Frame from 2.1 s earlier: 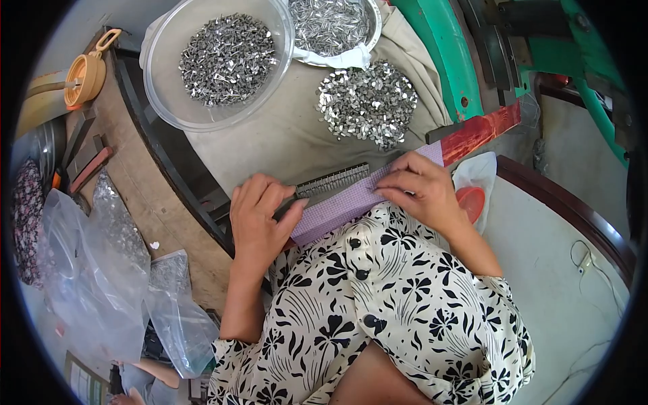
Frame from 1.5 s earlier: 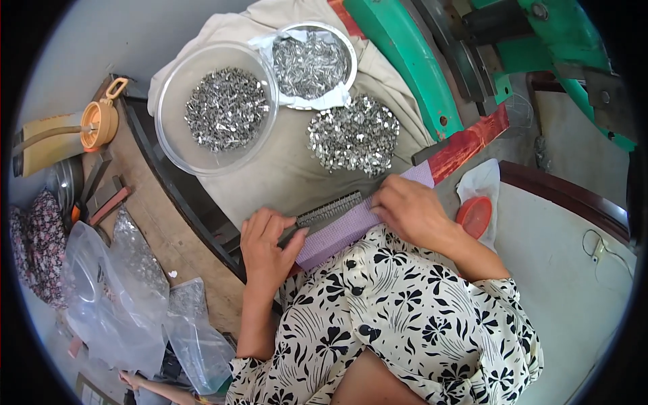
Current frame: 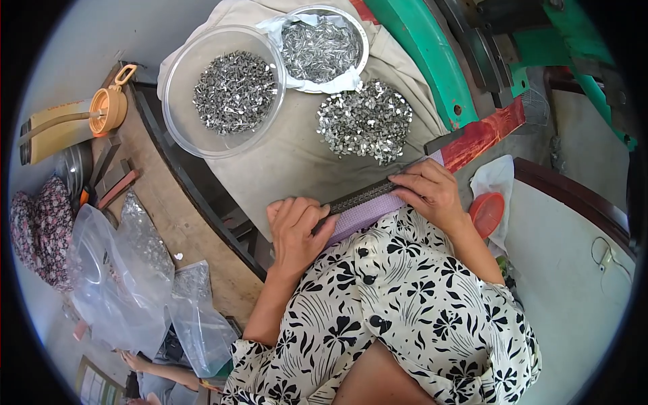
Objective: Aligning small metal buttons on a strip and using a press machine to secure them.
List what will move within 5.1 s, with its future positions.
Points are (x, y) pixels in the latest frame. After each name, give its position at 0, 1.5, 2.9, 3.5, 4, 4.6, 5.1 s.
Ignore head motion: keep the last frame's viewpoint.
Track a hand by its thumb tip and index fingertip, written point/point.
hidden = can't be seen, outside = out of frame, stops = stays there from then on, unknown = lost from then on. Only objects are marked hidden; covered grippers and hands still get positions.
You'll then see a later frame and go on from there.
slotted metal strip holding buttons: (360, 196) (348, 202) (370, 185) (498, 80) (500, 104) (483, 67) (486, 60)
flat dark metal cover bar: (443, 141) (349, 198) (376, 182) (494, 75) (500, 102) (482, 65) (487, 56)
left hand: (332, 218)/(324, 211) (322, 209)/(315, 208) (338, 193)/(341, 176) (478, 48)/(482, 41) (485, 74)/(483, 69) (468, 99)/(490, 80) (470, 98)/(498, 81)
right hand: (396, 195)/(394, 177) (380, 201)/(372, 185) (399, 188)/(403, 172) (507, 109)/(518, 102) (500, 131)/(510, 126) (499, 72)/(500, 57) (498, 56)/(488, 48)

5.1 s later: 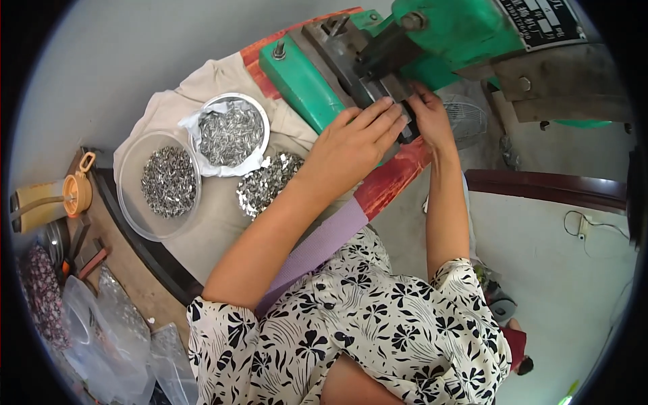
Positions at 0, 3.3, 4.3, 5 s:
slotted metal strip holding buttons: (390, 99) (361, 93) (361, 101) (373, 111)
flat dark metal cover bar: (394, 94) (364, 90) (366, 98) (377, 108)
left hand: (375, 144)/(400, 118) (372, 113)/(337, 58) (372, 123)/(344, 67) (380, 142)/(351, 79)
right hand: (404, 90)/(396, 85) (600, 103)/(603, 100) (602, 110)/(603, 106) (530, 114)/(530, 108)

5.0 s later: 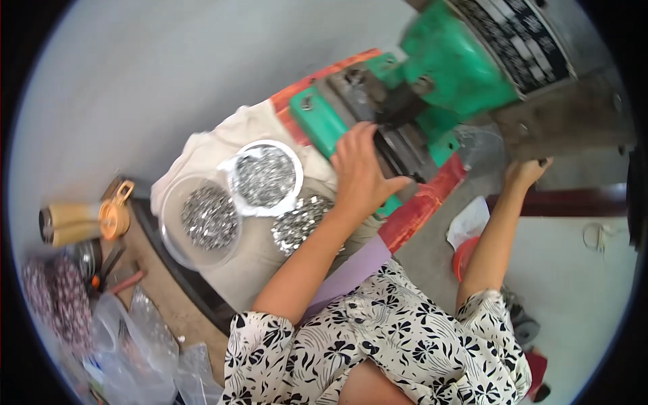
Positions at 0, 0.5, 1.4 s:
slotted metal strip holding buttons: (393, 154) (414, 142) (435, 165)
flat dark metal cover bar: (397, 151) (418, 139) (439, 162)
left hand: (400, 181)/(372, 125) (408, 179)/(382, 119) (400, 213)/(395, 190)
right hand: (539, 139)/(540, 132) (435, 120)/(431, 122) (451, 204)/(452, 200)

